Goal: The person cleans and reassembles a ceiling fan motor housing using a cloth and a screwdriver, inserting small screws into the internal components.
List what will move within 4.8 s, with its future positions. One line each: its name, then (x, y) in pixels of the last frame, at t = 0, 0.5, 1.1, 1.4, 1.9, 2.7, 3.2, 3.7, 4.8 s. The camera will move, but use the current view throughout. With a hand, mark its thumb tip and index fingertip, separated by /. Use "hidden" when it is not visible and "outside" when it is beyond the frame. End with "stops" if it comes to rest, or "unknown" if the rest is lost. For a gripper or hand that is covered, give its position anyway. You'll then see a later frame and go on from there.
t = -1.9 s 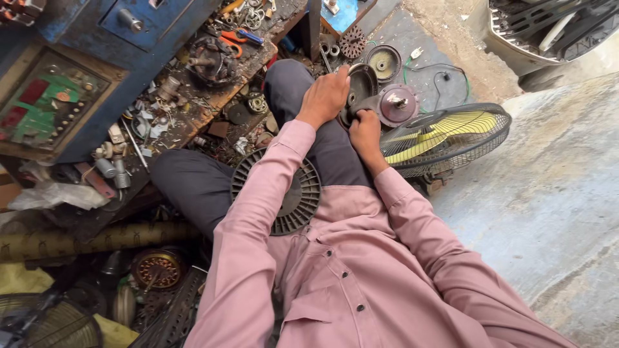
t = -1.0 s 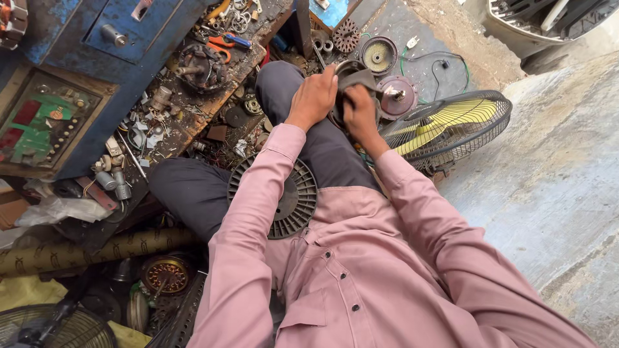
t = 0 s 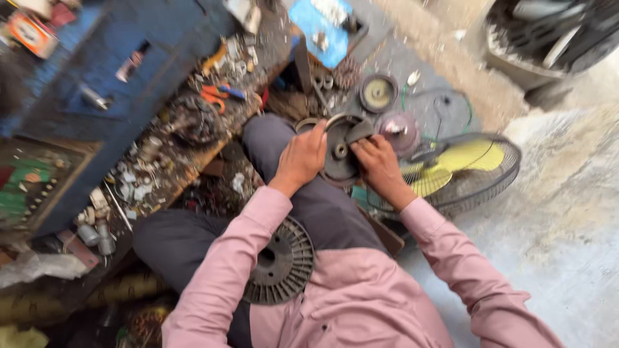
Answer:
round beige fan motor housing cover with dark interior: (340, 149) (345, 149) (347, 147) (346, 148) (351, 141) (351, 147) (352, 148) (348, 140) (345, 132)
dirty grey-brown cloth: (361, 133) (362, 139) (371, 133) (353, 136) (367, 163) (373, 119) (381, 152) (391, 164) (339, 165)
left hand: (326, 136)/(326, 120) (331, 137)/(330, 121) (329, 132)/(329, 117) (331, 134)/(332, 118) (332, 132)/(333, 116) (338, 132)/(337, 116) (340, 132)/(340, 115) (333, 127)/(332, 108) (328, 121)/(325, 106)
right hand: (364, 160)/(356, 144) (356, 151)/(356, 141) (370, 142)/(367, 131) (357, 144)/(352, 133) (337, 165)/(337, 157) (380, 129)/(371, 117) (383, 157)/(382, 148) (416, 157)/(415, 148) (336, 165)/(333, 159)

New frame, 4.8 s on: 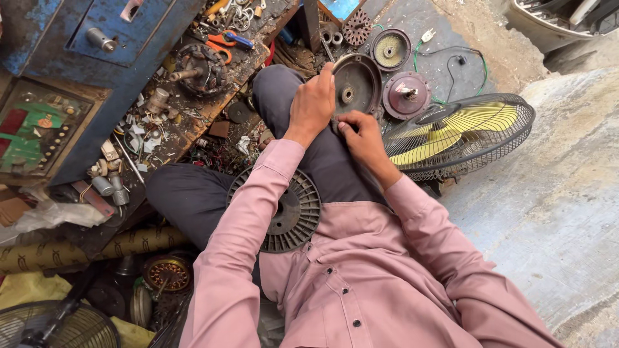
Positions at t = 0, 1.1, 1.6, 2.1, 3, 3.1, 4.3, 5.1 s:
round beige fan motor housing cover with dark interior: (351, 91) (352, 91) (352, 85) (346, 88) (357, 73) stops
dirty grey-brown cloth: (344, 126) (363, 71) (365, 72) (355, 86) (364, 121) (385, 113) (355, 108) (359, 80)
left hand: (334, 79)/(332, 63) (343, 83)/(341, 66) (343, 82)/(338, 61) (346, 70)/(331, 86) (340, 63)/(330, 68) (340, 66)/(330, 71) (341, 67)/(332, 58) (343, 71)/(336, 61)
right hand: (341, 125)/(338, 119) (357, 81)/(362, 65) (349, 93)/(344, 75) (342, 118)/(332, 102) (385, 118)/(382, 108) (411, 91)/(399, 82) (357, 119)/(358, 105) (355, 108)/(349, 91)

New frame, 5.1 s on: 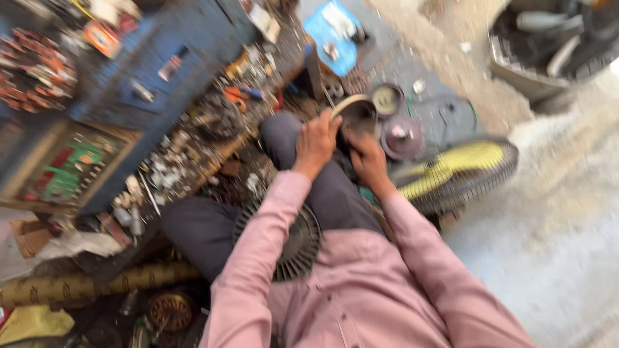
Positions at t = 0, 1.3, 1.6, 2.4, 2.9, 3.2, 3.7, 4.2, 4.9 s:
round beige fan motor housing cover with dark interior: (352, 120) (345, 141) (338, 148) (320, 157) (320, 160) (289, 197) (266, 234) (253, 228) (315, 213)
dirty grey-brown cloth: (356, 126) (350, 153) (350, 154) (334, 159) (333, 166) (395, 146) hidden hidden hidden
left hand: (341, 118)/(335, 110) (333, 140)/(324, 135) (324, 151)/(316, 148) (304, 162)/(293, 155) (300, 166)/(293, 158) (259, 207)/(267, 204) (246, 240)/(247, 233) (264, 239)/(239, 229) (175, 191)/(146, 177)
right hand: (354, 149)/(348, 135) (351, 149)/(349, 140) (346, 165)/(341, 153) (332, 165)/(326, 159) (341, 164)/(339, 158) (411, 118)/(409, 117) (301, 246)/(280, 234) (317, 232)/(276, 231) (362, 256)/(307, 251)

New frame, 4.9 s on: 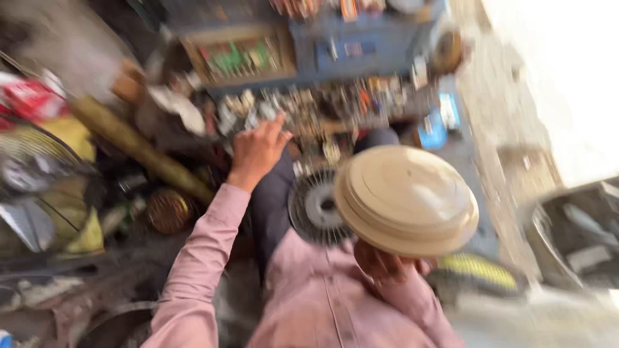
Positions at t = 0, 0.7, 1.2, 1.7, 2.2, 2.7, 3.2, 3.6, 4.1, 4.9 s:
round beige fan motor housing cover with dark interior: (406, 201) (338, 207) (322, 219) (327, 220) (321, 207) (316, 203) (316, 203) (316, 203) (327, 206) (340, 210)
blue-handled screwdriver: (372, 103) (372, 103) (372, 103) (372, 103) (379, 113) (327, 183) (314, 188) (342, 203) (390, 182) (359, 184)
left hand: (289, 126)/(281, 103) (281, 235)/(258, 192) (321, 264)/(311, 210) (301, 217)/(302, 211) (302, 207)/(289, 198) (316, 169)/(322, 166) (307, 177)/(312, 180) (256, 105)/(254, 108) (300, 186)/(303, 168) (337, 175)/(340, 166)
right hand: (414, 254)/(377, 224) (380, 274)/(335, 240) (362, 268)/(323, 240) (381, 154)/(382, 149) (385, 122)/(389, 122) (347, 205)/(339, 194) (327, 211)/(332, 208) (351, 219)/(354, 218) (404, 210)/(407, 213) (367, 195)/(370, 195)

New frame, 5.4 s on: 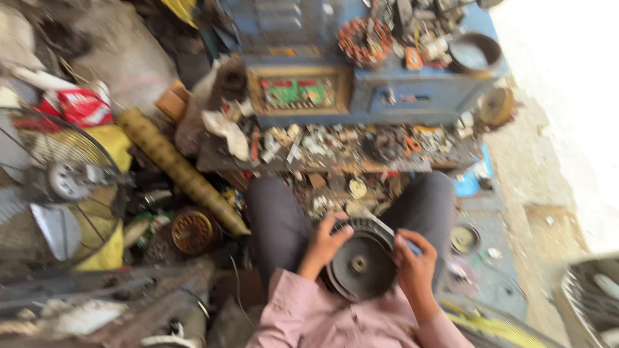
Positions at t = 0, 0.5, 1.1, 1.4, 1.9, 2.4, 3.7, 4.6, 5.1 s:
round beige fan motor housing cover with dark interior: (360, 264) (376, 263) (371, 265) (370, 264) (371, 268) (372, 268) (373, 272) (374, 267) (373, 262)
blue-handled screwdriver: (400, 240) (409, 272) (382, 242) (376, 238) (375, 239) (374, 235) (365, 234) (371, 243) (369, 254)
left hand: (350, 229)/(346, 216) (360, 231)/(358, 230) (348, 238)/(344, 238) (350, 238)/(346, 238) (349, 239)/(345, 241) (349, 240)/(344, 243) (370, 238)/(368, 237) (355, 236)/(353, 236) (356, 233)/(353, 233)
right hand: (397, 242)/(396, 238) (455, 247)/(440, 259) (435, 280)/(430, 289) (426, 267)/(427, 280) (431, 237)/(425, 260) (433, 248)/(432, 273) (410, 242)/(415, 269) (396, 246)/(400, 260) (396, 264)/(385, 261)

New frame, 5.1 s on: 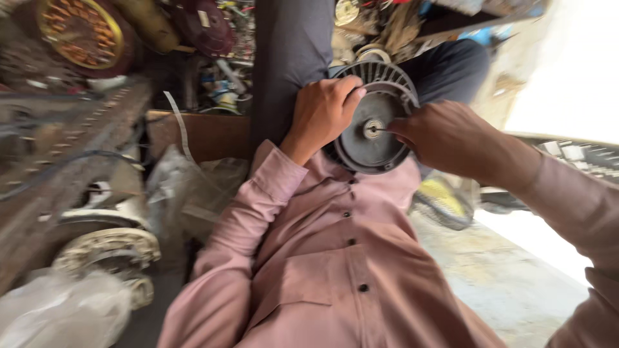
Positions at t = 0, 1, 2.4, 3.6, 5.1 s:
round beige fan motor housing cover with dark interior: (373, 130) (372, 128) (368, 124) (363, 123) (356, 131)
blue-handled screwdriver: (387, 130) (389, 141) (383, 140) (373, 136) (456, 62)
left hand: (363, 87)/(357, 86) (360, 85)/(352, 90) (354, 83)/(349, 82) (347, 81)/(342, 83) (335, 95)/(329, 95)
right hand: (402, 139)/(387, 130) (404, 155)/(391, 141) (392, 152)/(386, 140) (380, 144)/(373, 135) (459, 86)/(458, 77)

